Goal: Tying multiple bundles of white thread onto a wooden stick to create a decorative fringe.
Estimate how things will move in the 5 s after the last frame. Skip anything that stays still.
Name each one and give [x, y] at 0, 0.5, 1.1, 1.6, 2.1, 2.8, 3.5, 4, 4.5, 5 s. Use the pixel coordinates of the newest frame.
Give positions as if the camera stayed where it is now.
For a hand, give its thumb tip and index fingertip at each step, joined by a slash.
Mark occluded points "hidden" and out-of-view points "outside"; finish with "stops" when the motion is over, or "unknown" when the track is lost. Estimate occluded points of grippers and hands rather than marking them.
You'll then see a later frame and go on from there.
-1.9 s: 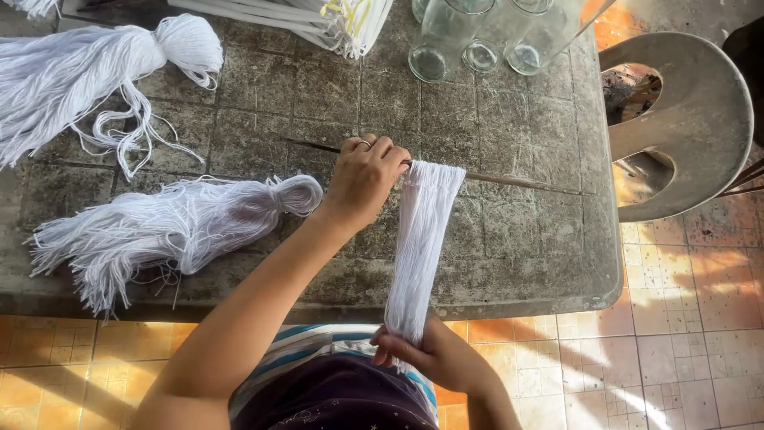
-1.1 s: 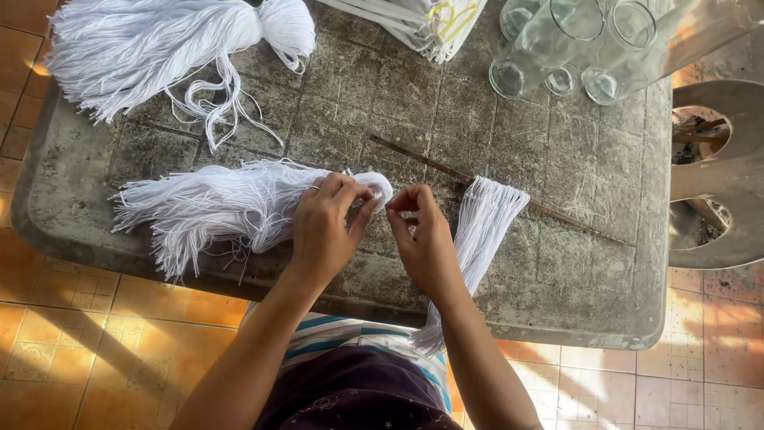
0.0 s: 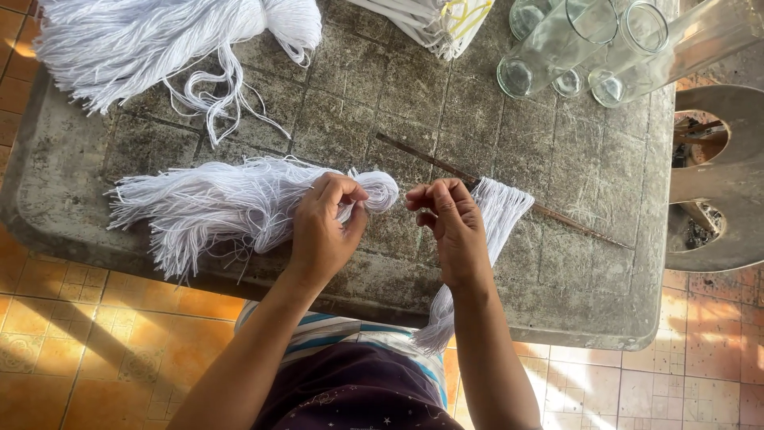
thin strand of white thread: [403, 201] [388, 198] [439, 308] [430, 222] [427, 237] [420, 241] [414, 251] [402, 247] [407, 236] [404, 241]
left hand: [360, 201]/[362, 202] [365, 204]/[370, 194] [366, 188]/[380, 171] [341, 217]/[354, 203] [375, 231]/[373, 210] [415, 254]/[414, 260] [375, 245]/[377, 253] [385, 248]/[389, 245] [404, 268]/[413, 273] [414, 275]/[430, 263]
right hand: [438, 185]/[425, 197] [391, 203]/[389, 202] [494, 318]/[504, 354] [526, 221]/[526, 224] [405, 244]/[402, 252] [423, 246]/[404, 235] [447, 250]/[453, 225] [406, 251]/[404, 246] [409, 261]/[401, 252] [439, 254]/[443, 243]

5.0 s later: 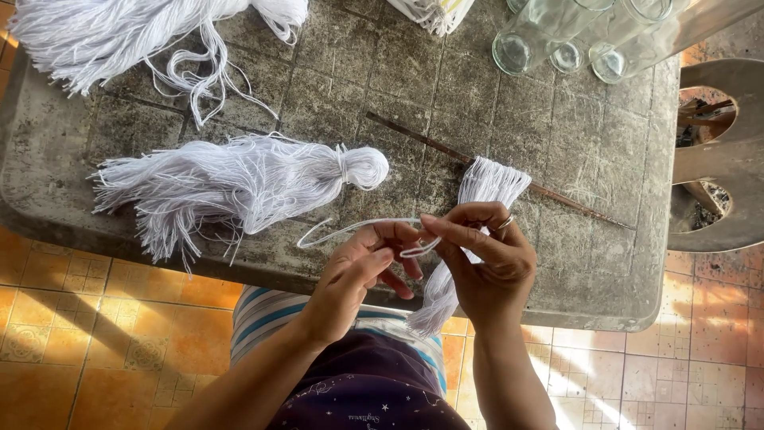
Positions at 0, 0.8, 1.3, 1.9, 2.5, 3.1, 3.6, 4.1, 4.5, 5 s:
thin strand of white thread: [388, 222] [390, 270] [390, 256] [415, 240] [420, 239] [400, 234] [387, 230] [392, 227] [375, 217] [402, 214]
left hand: [397, 256]/[416, 245] [419, 260]/[424, 254] [417, 271]/[415, 265] [410, 230]/[414, 228] [415, 238]/[422, 230] [386, 221]/[381, 219] [362, 202]/[355, 198] [390, 225]/[387, 214] [357, 186]/[353, 174] [392, 227]/[393, 235]
right hand: [424, 235]/[427, 223] [428, 271]/[430, 266] [424, 237]/[428, 235] [421, 242]/[419, 244] [432, 227]/[422, 241] [414, 226]/[404, 238] [403, 242]/[394, 235] [390, 255]/[384, 210] [387, 239]/[376, 239] [407, 223]/[394, 214]

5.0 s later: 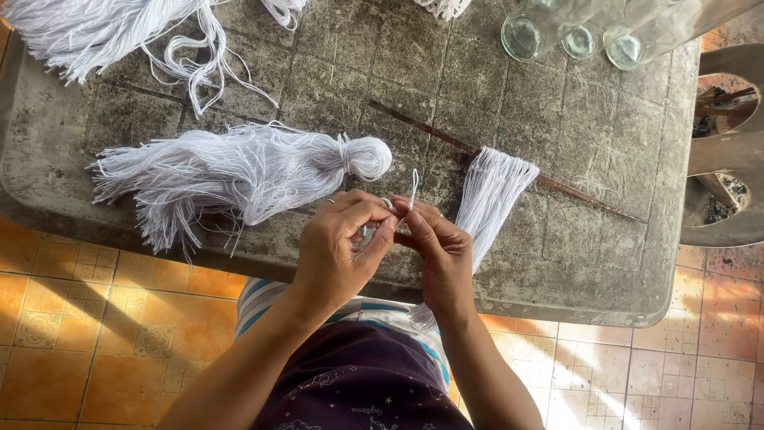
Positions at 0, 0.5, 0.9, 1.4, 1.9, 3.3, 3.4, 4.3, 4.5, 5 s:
thin strand of white thread: [403, 205] [402, 208] [404, 208] [406, 216] [406, 251] [423, 249] [414, 248] [428, 217] [415, 200] [405, 218]
left hand: [392, 219]/[393, 227] [389, 217]/[392, 222] [389, 214]/[394, 225] [387, 246]/[394, 259] [415, 223]/[418, 219] [359, 206]/[364, 190] [350, 172]/[356, 166] [377, 197]/[410, 195] [358, 210]/[378, 182] [382, 217]/[400, 191]
right hand: [409, 214]/[395, 205] [409, 214]/[397, 204] [412, 215]/[402, 207] [421, 211]/[410, 218] [426, 231]/[418, 236] [427, 186]/[420, 178] [382, 183]/[385, 174] [417, 232]/[429, 240] [496, 191]/[499, 192] [384, 235]/[392, 235]

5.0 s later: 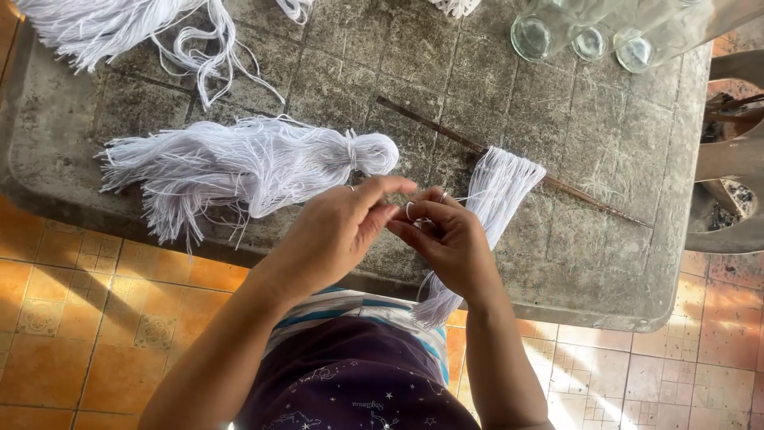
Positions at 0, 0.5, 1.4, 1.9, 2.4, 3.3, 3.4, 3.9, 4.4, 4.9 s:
thin strand of white thread: [412, 213] [397, 209] [408, 209] [402, 221] [410, 216] [389, 203] [389, 199] [393, 236] [396, 235] [424, 211]
left hand: [389, 211]/[409, 186] [382, 212]/[387, 224] [396, 220]/[401, 228] [402, 237]/[406, 251] [376, 232]/[383, 253] [360, 211]/[358, 213] [354, 219]/[361, 219] [404, 232]/[411, 227] [400, 217]/[407, 194] [412, 217]/[404, 214]
right hand: [391, 229]/[398, 230] [382, 223]/[391, 231] [408, 218]/[396, 212] [400, 233]/[383, 220] [454, 192]/[438, 196] [382, 209]/[383, 203] [388, 206]/[388, 199] [424, 247]/[420, 235] [413, 226]/[417, 217] [425, 210]/[428, 206]

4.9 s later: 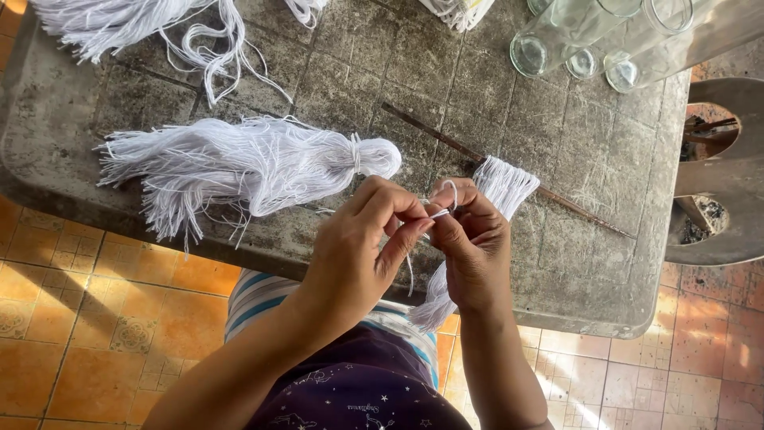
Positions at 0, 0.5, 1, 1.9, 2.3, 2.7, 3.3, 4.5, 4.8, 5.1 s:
thin strand of white thread: [434, 214] [433, 212] [417, 210] [408, 210] [408, 214] [405, 218] [416, 226] [425, 216] [424, 216] [420, 211]
left hand: [423, 219]/[415, 216] [417, 215]/[438, 197] [415, 214]/[404, 209] [398, 218]/[389, 210] [398, 214]/[397, 207] [410, 219]/[403, 196] [417, 249]/[427, 247] [415, 218]/[410, 219] [414, 217]/[421, 211] [411, 211]/[414, 213]
right hand: [434, 213]/[436, 209] [435, 222]/[429, 218] [427, 202]/[420, 211] [419, 205]/[408, 214] [423, 205]/[415, 210] [416, 211]/[414, 214] [418, 210]/[419, 210] [426, 216]/[427, 217] [432, 218]/[427, 220] [433, 211]/[423, 218]

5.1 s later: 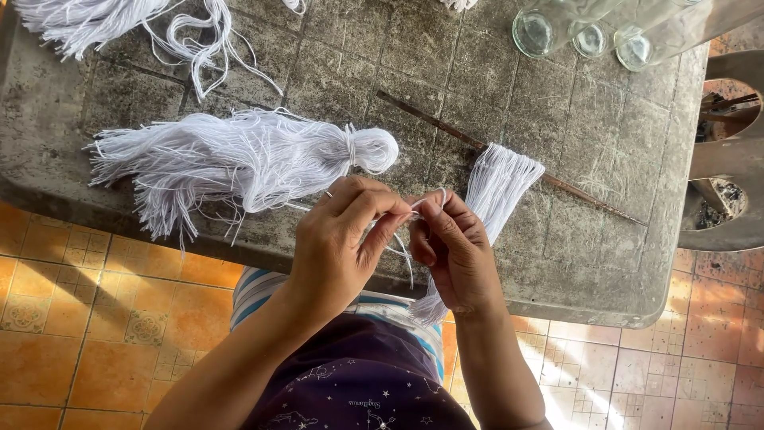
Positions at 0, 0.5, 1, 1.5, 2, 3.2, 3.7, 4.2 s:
thin strand of white thread: [415, 209] [396, 222] [386, 210] [389, 230] [389, 207] [406, 233] [395, 233] [396, 232]
left hand: [404, 210]/[407, 212] [378, 203]/[369, 202] [351, 194]/[344, 187] [368, 223]/[365, 210] [388, 220]/[400, 196] [377, 164]/[375, 158] [370, 158]/[364, 158] [370, 159]/[365, 161]
right hand: [430, 207]/[419, 215] [410, 224]/[406, 228] [417, 210]/[406, 210] [394, 222]/[398, 221] [411, 187]/[380, 189] [412, 160]/[411, 162] [393, 171]/[392, 166] [394, 163]/[391, 162]

